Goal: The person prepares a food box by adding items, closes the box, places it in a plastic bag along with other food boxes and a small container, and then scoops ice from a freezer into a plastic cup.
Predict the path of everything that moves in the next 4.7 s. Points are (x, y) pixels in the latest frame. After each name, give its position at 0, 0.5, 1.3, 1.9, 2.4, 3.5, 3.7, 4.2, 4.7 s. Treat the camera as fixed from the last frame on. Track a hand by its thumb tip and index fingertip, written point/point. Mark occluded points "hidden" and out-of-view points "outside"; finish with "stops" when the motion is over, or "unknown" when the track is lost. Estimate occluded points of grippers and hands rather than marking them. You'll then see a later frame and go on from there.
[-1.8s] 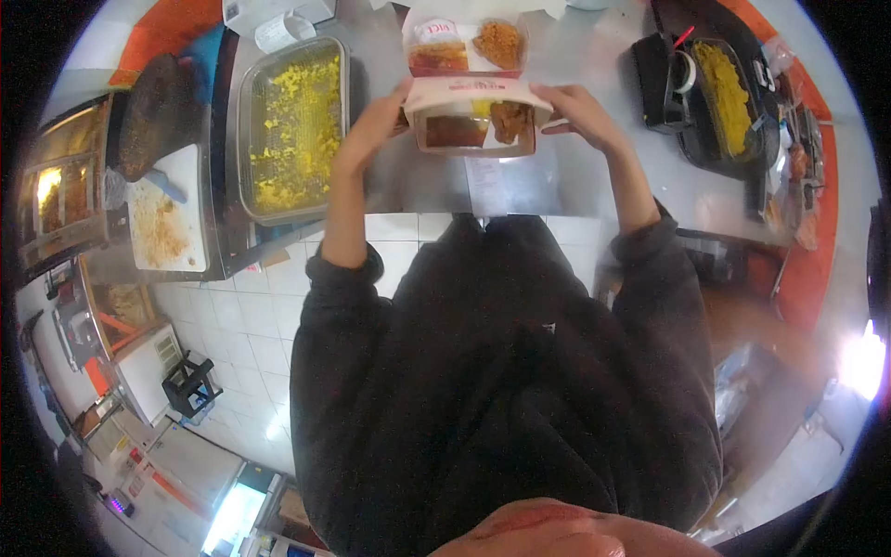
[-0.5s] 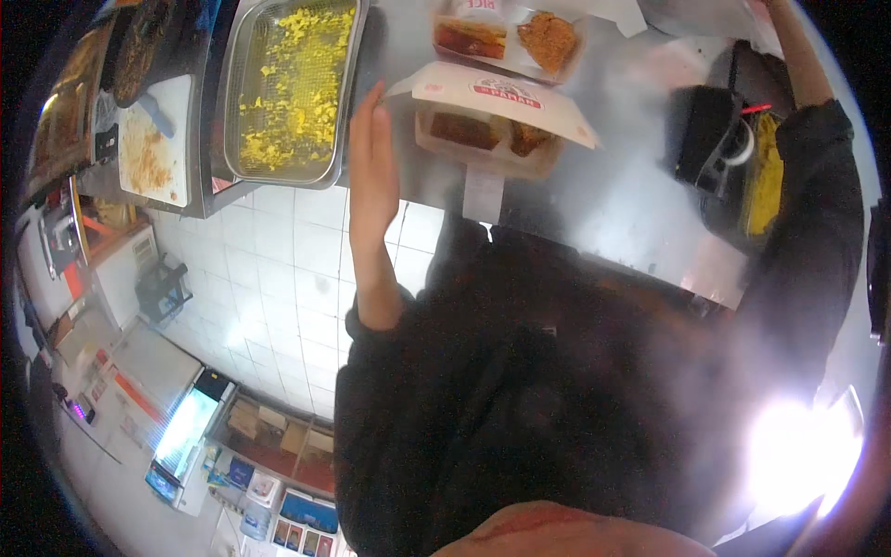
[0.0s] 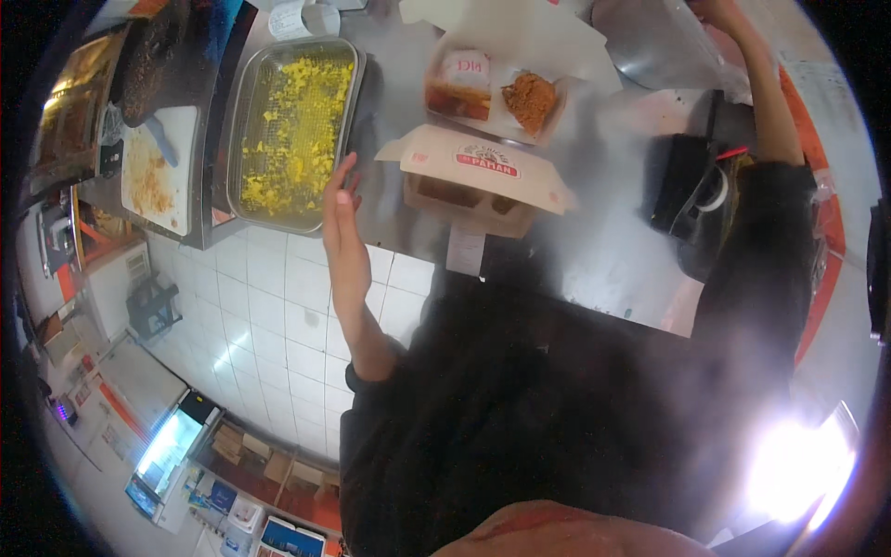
green sauce packet: hidden hidden (739, 20) (585, 85) (464, 116) (438, 128) (438, 128) (461, 102) (460, 105)
green sauce packet: hidden hidden (734, 13) (574, 65) (485, 92) (439, 205) (419, 208) (446, 198) (441, 183)
left hand: (340, 190)/(351, 161) (392, 123)/(399, 89) (456, 103)/(469, 101) (465, 103)/(472, 97) (263, 275)/(259, 275) (380, 239)/(369, 230) (430, 214)/(413, 180) (451, 218)/(430, 187) (450, 207)/(433, 201)
right hand: outside (724, 17)/(724, 0) (764, 47)/(762, 12) (623, 77)/(602, 38) (511, 103)/(491, 85) (470, 196)/(441, 175) (459, 217)/(421, 193) (497, 100)/(508, 90) (514, 112)/(519, 91)

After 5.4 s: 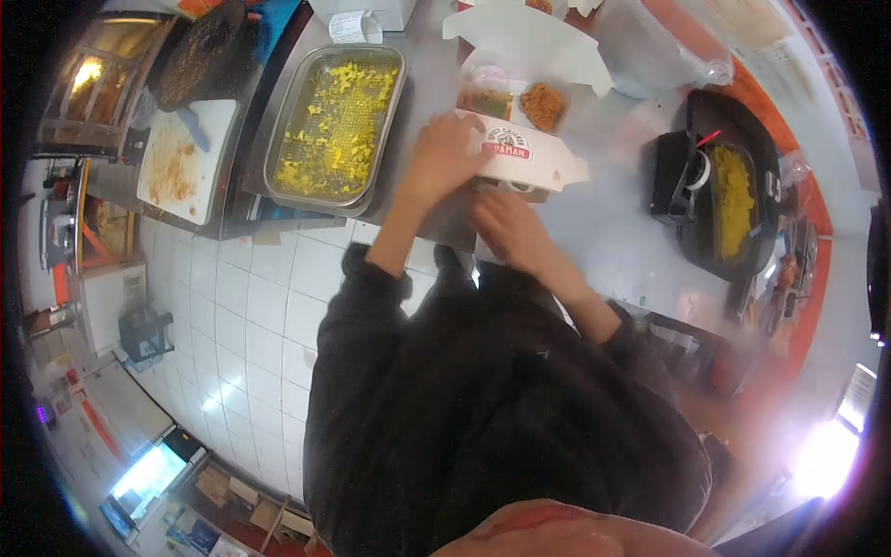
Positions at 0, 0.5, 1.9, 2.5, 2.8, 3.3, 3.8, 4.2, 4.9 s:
white and red Si Paman chicken box: (518, 160) (511, 168) (520, 165) (519, 165) (514, 166) (517, 166) (514, 182) stops
white and red Si Paman chicken box: (512, 97) (512, 97) (512, 97) (512, 97) (512, 97) (512, 97) (512, 97) (517, 93) (529, 156)
left hand: (493, 153)/(481, 125) (470, 157)/(467, 146) (499, 202)/(524, 161) (501, 200)/(525, 164) (502, 199)/(526, 163) (503, 197)/(524, 160) (490, 124)/(481, 87) (472, 72)/(456, 81) (475, 63)/(449, 40)
right hand: (484, 220)/(483, 204) (559, 165)/(562, 165) (567, 199)/(564, 176) (696, 209)/(688, 208) (687, 236)/(683, 242) (518, 201)/(527, 183) (554, 170)/(557, 155) (575, 99)/(574, 113) (613, 155)/(612, 154)

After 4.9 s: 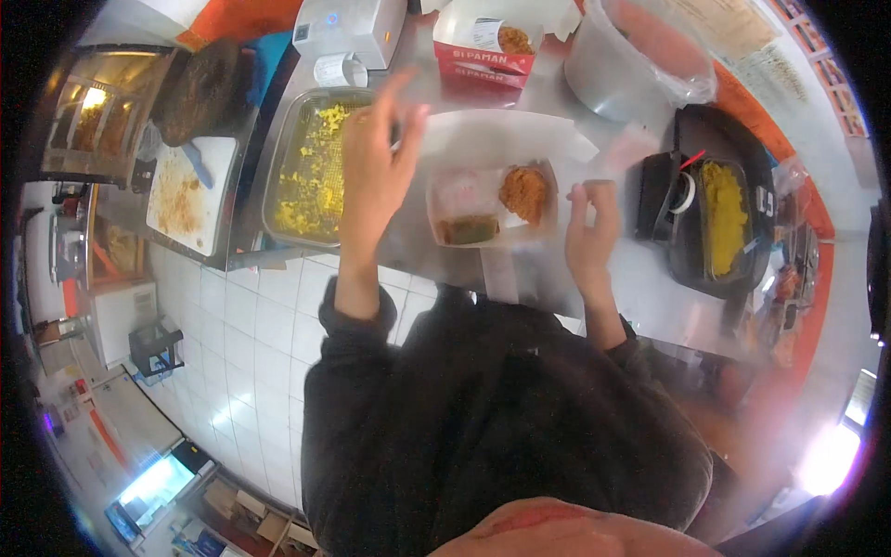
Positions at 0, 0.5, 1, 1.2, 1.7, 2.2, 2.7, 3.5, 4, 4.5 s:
white paper order receipt: (500, 274) (500, 274) (500, 274) (500, 274) (500, 274) (500, 274) (500, 274) (500, 274) (499, 273) (450, 89)
left hand: (428, 119)/(406, 96) (444, 206)/(446, 201) (426, 207)/(416, 190) (440, 213)/(424, 175) (458, 228)/(481, 179) (481, 237)/(502, 193) (487, 232)/(509, 188) (480, 229)/(508, 188) (481, 285)/(514, 276) (459, 159)/(468, 109)
right hand: (576, 191)/(576, 190) (543, 193)/(545, 182) (517, 187)/(527, 183) (509, 205)/(524, 165) (516, 224)/(499, 191) (610, 215)/(613, 206) (666, 252)/(655, 257) (514, 243)/(512, 212) (674, 234)/(667, 238) (659, 263)/(654, 272)

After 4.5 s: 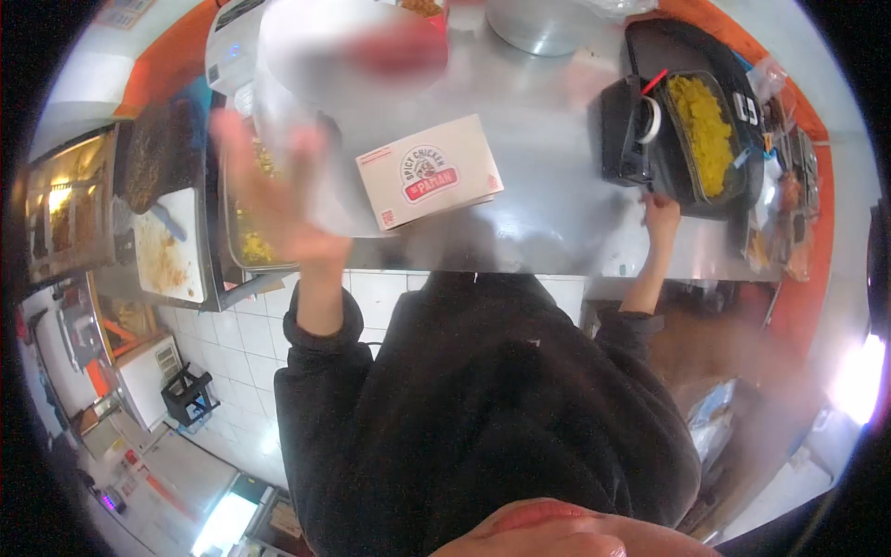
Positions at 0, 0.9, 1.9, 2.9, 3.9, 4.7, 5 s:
white and red Si Paman chicken box: (429, 171) (421, 172) (463, 227) (699, 386) stops
white paper order receipt: (309, 97) (422, 175) (706, 371) stops
clear plastic carrier bag: hidden hidden hidden (707, 400) (706, 384) (729, 406) (735, 404)
left hand: (341, 164)/(325, 113) (386, 201)/(392, 165) (416, 179)/(446, 160) (756, 387)/(774, 357) (700, 410)/(711, 406) (688, 387)/(714, 389) (694, 384)/(716, 385)
right hand: (643, 194)/(640, 204) (479, 125)/(495, 67) (475, 283)/(526, 248) (700, 399)/(709, 395) (697, 389)/(702, 390) (749, 425)/(745, 421) (747, 440)/(744, 430)

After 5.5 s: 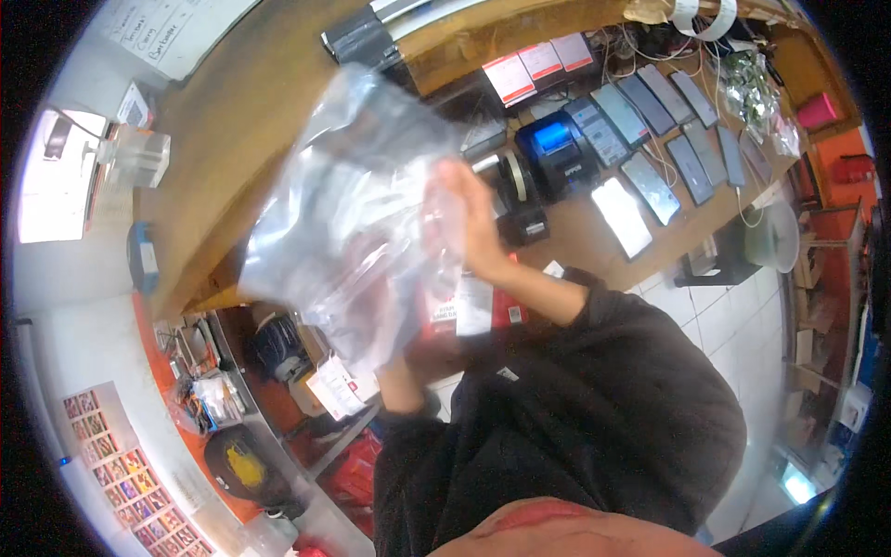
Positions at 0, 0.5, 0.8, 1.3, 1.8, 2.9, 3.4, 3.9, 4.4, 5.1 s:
clear plastic carrier bag: (355, 216) (497, 329) (521, 361) (503, 397) (499, 387) (497, 426) (581, 331) (564, 299) (529, 334) (529, 334)
red food box with rooster logo: (471, 306) (471, 306) (471, 306) (471, 306) (471, 306) (471, 306) (471, 306) (471, 306) (463, 304) (607, 295)
left hand: (340, 281)/(364, 245) (436, 368)/(430, 349) (447, 385)/(455, 375) (430, 384)/(418, 380) (434, 397)/(427, 400) (429, 441)/(448, 431) (518, 349)/(527, 343) (581, 316)/(579, 287) (417, 296)/(414, 287) (579, 334)/(571, 315)
right hand: (448, 174)/(431, 191) (608, 269)/(586, 269) (620, 326)/(629, 315) (596, 374)/(603, 376) (605, 362)/(625, 345) (597, 375)/(580, 381) (578, 320)/(568, 295) (594, 274)/(574, 260) (511, 281)/(507, 277) (623, 267)/(623, 255)

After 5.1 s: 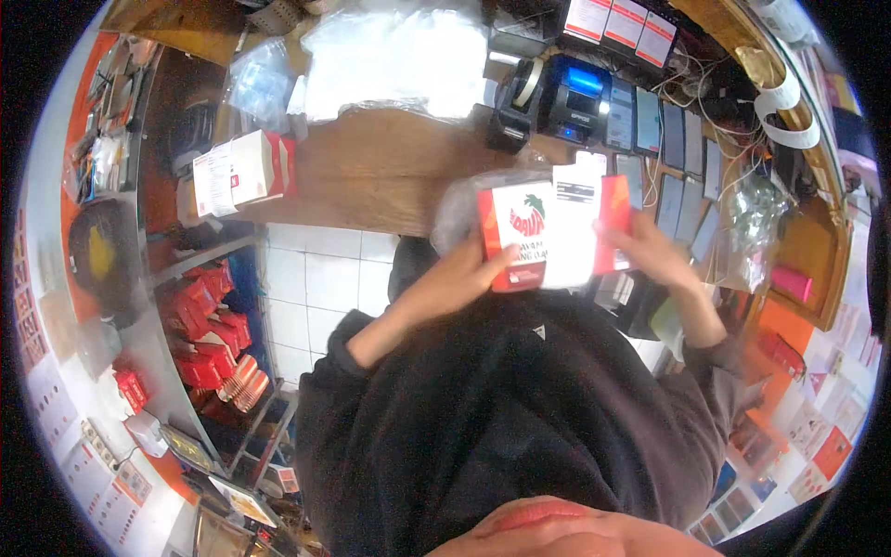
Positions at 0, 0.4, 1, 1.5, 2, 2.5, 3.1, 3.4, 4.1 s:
clear plastic carrier bag: (464, 216) (464, 216) (382, 166) (393, 178) (393, 178) (399, 176) (404, 196) (387, 185) (391, 161)
red food box with rooster logo: (554, 233) (448, 181) stops
wrapped black plastic cutlery: hidden hidden hidden outside (489, 32) (438, 142) hidden hidden hidden
left hand: (504, 248)/(501, 231) (403, 166)/(399, 163) (363, 127)/(379, 124) (349, 10)/(353, 4) outside (449, 137)/(447, 128) (457, 149)/(463, 137) (443, 136)/(445, 133) (454, 122)/(460, 131)
right hand: (588, 219)/(586, 216) (506, 164)/(522, 157) outside (414, 16)/(412, 5) (499, 50)/(501, 45) (447, 143)/(445, 136) outside outside (482, 148)/(481, 146)

